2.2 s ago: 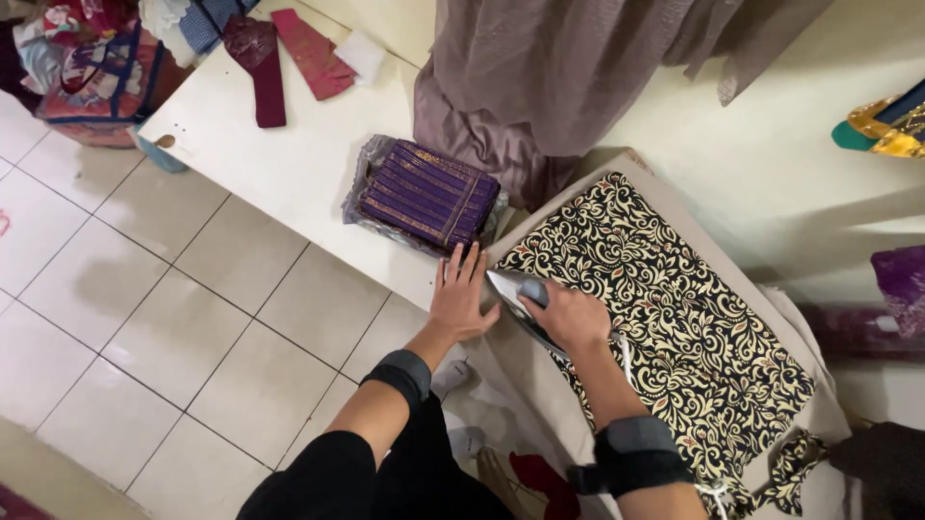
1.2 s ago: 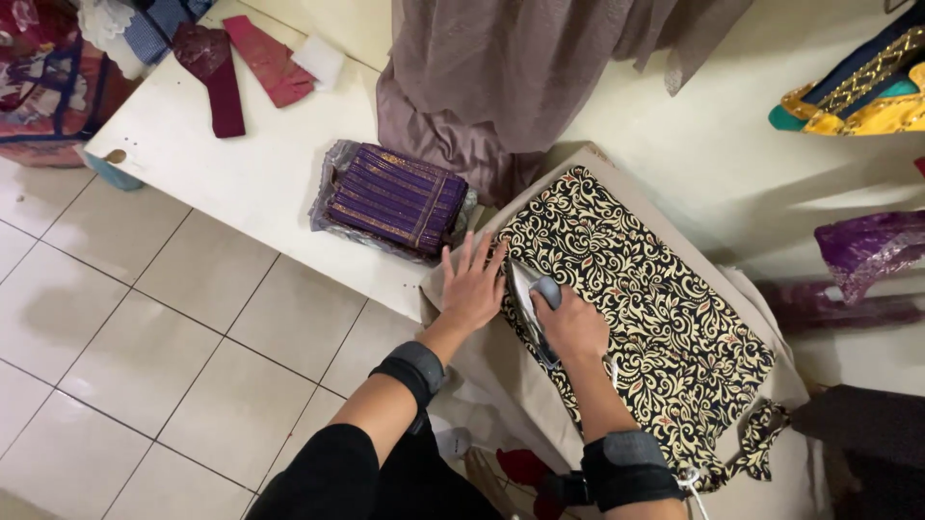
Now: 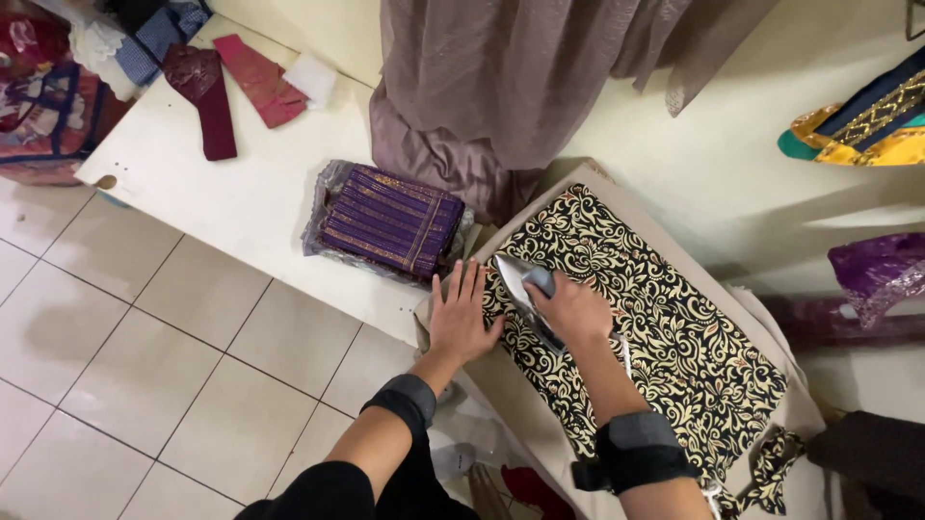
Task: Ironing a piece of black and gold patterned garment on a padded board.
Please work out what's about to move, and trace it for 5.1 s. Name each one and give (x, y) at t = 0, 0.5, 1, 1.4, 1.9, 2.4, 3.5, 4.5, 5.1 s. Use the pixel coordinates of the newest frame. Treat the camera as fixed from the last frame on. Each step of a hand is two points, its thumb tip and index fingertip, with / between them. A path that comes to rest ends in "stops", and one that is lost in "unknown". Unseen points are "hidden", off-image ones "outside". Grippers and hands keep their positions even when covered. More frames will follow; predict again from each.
blue and silver clothes iron: (530, 293) (551, 270) (572, 247) (588, 305) (652, 396) (638, 425) (704, 355) (739, 412) (689, 474)
left hand: (500, 316)/(482, 267) (500, 316)/(482, 267) (503, 315)/(484, 265) (504, 319)/(485, 267) (504, 318)/(488, 264) (609, 373)/(620, 322) (601, 377)/(614, 336) (659, 350)/(687, 318) (652, 356)/(682, 324)
right hand: (529, 287)/(558, 292) (554, 255)/(581, 261) (573, 232)/(600, 242) (587, 294)/(615, 311) (658, 384)/(676, 405) (643, 422)/(660, 438) (714, 343)/(717, 367) (756, 400)/(750, 435) (698, 476)/(691, 506)

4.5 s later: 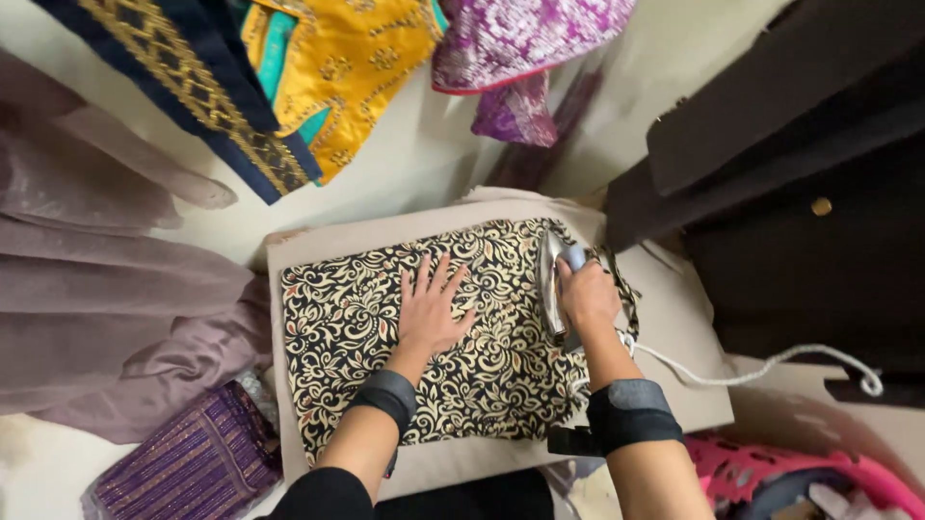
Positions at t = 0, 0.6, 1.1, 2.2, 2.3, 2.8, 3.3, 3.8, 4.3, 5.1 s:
blue and silver clothes iron: (561, 277) (575, 360) (546, 354) (440, 317) (420, 328) (346, 295) (347, 278) (331, 295) (342, 355) (387, 356)
left hand: (472, 311)/(463, 265) (476, 315)/(468, 269) (457, 341)/(449, 298) (387, 375)/(360, 333) (379, 373)/(348, 333) (350, 360)/(314, 327) (343, 361)/(311, 328) (342, 367)/(307, 335) (344, 407)/(298, 388) (351, 420)/(306, 398)
right hand: (558, 262)/(583, 280) (577, 360)/(598, 374) (546, 354)/(569, 358) (434, 318)/(465, 306) (416, 331)/(444, 312) (334, 294)/(367, 279) (333, 275)/(368, 261) (317, 293)/(351, 274) (322, 355)/(355, 327) (379, 358)/(404, 331)

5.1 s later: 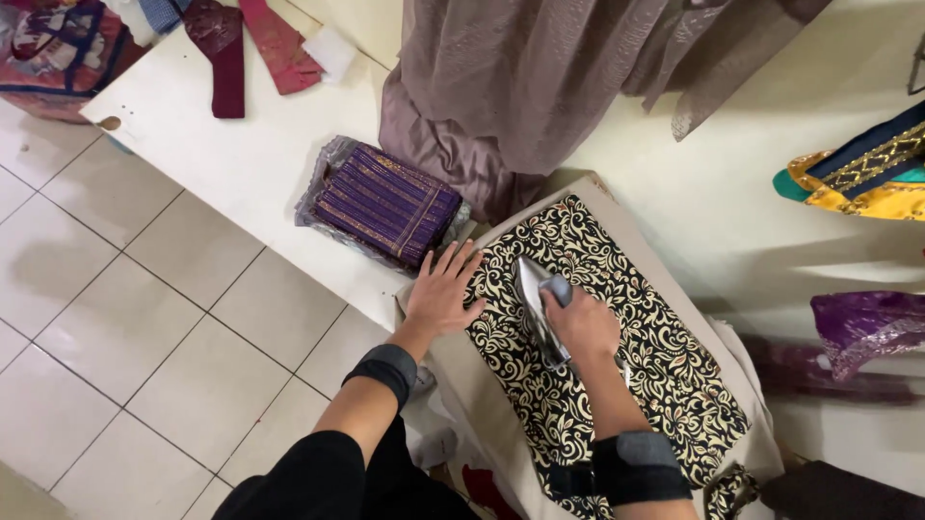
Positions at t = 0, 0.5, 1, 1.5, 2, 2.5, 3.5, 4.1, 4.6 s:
blue and silver clothes iron: (543, 303) (546, 308) (549, 317) (578, 326) (558, 300) (570, 266) (582, 297) (583, 349) (592, 374)
left hand: (483, 299)/(481, 252) (487, 304)/(484, 257) (486, 304)/(485, 256) (483, 306)/(486, 256) (484, 304)/(487, 255) (484, 304)/(487, 253) (480, 303)/(484, 251) (543, 327)/(550, 289) (557, 338)/(564, 294)
right hand: (544, 297)/(570, 307) (544, 303)/(574, 312) (547, 310)/(574, 322) (576, 319)/(602, 336) (559, 292)/(585, 307) (568, 255)/(593, 268) (581, 284)/(607, 302) (586, 337)/(609, 355) (594, 366)/(612, 385)

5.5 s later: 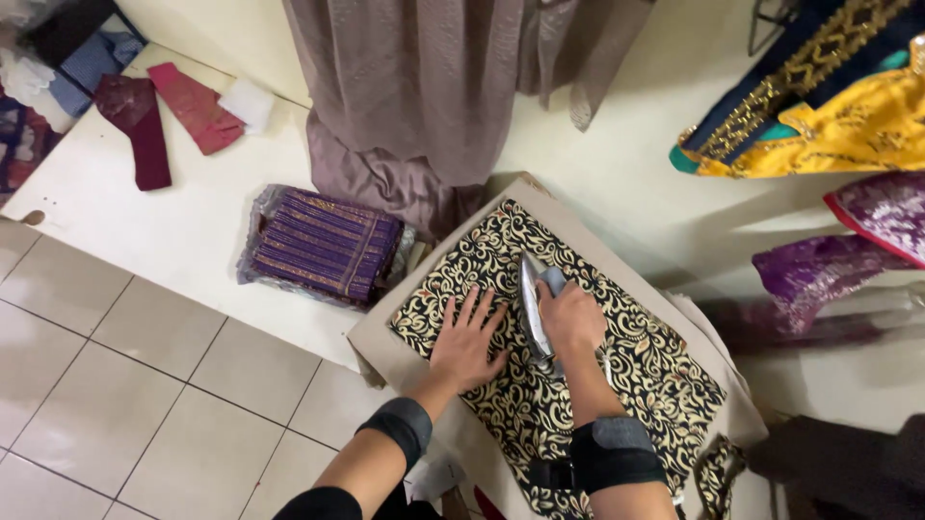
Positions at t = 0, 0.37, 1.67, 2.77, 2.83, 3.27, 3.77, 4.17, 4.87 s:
blue and silver clothes iron: (539, 299) (523, 253) (645, 414) (687, 413) (683, 416) (658, 457) outside (583, 506) outside
left hand: (506, 350)/(504, 304) (504, 346)/(499, 294) (586, 363)/(615, 329) (609, 346)/(628, 311) (609, 346)/(626, 312) (608, 352)/(629, 316) (589, 438)/(616, 404) (521, 482)/(560, 445) (507, 479)/(537, 453)
right hand: (538, 285)/(565, 302) (522, 238)/(549, 261) (662, 397)/(660, 430) (699, 399)/(694, 432) (697, 400)/(693, 433) (670, 442)/(665, 479) outside (588, 498)/outside outside

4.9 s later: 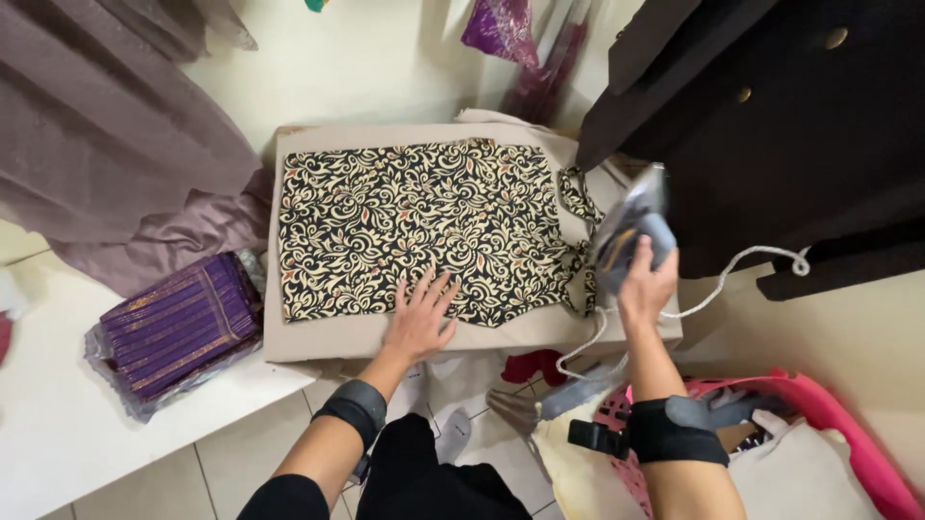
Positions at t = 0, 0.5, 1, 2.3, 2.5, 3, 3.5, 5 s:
blue and silver clothes iron: (636, 231) (663, 252) (655, 279) (658, 291) stops
left hand: (456, 320)/(459, 285) (465, 313)/(465, 296) (451, 309)/(451, 295) (444, 292)/(442, 289) (447, 304)/(443, 292) (438, 298)/(440, 295) (437, 310)/(440, 301) (460, 312)/(460, 308)
right hand: (642, 238)/(647, 243) (651, 267)/(658, 271) (643, 284)/(663, 291) (512, 291)/(512, 287) (507, 288)/(504, 279) (493, 294)/(495, 289) (493, 310)/(486, 296) (515, 314)/(515, 312)

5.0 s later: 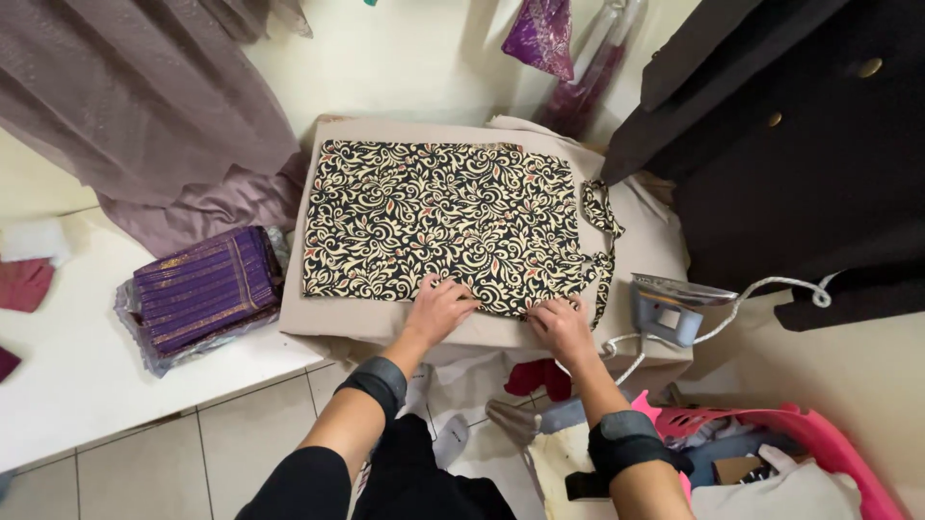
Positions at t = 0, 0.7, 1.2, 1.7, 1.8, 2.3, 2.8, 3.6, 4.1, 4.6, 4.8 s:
blue and silver clothes iron: (673, 309) (673, 309) (673, 309) (673, 309) (673, 309) (673, 309) (673, 309) (581, 285) (524, 299) stops
left hand: (474, 308)/(474, 304) (496, 308)/(500, 293) (500, 309)/(503, 293) (505, 311)/(502, 294) (495, 310)/(498, 289) (478, 325)/(486, 288) (477, 320)/(486, 282) (467, 308)/(463, 269) (442, 297)/(437, 260) stops
right hand: (528, 316)/(528, 314) (514, 325)/(509, 295) (526, 308)/(525, 300) (507, 317)/(514, 297) (510, 323)/(514, 296) (503, 326)/(523, 289) (630, 312)/(670, 335) (564, 299)/(598, 300) (505, 308)/(526, 298) stops

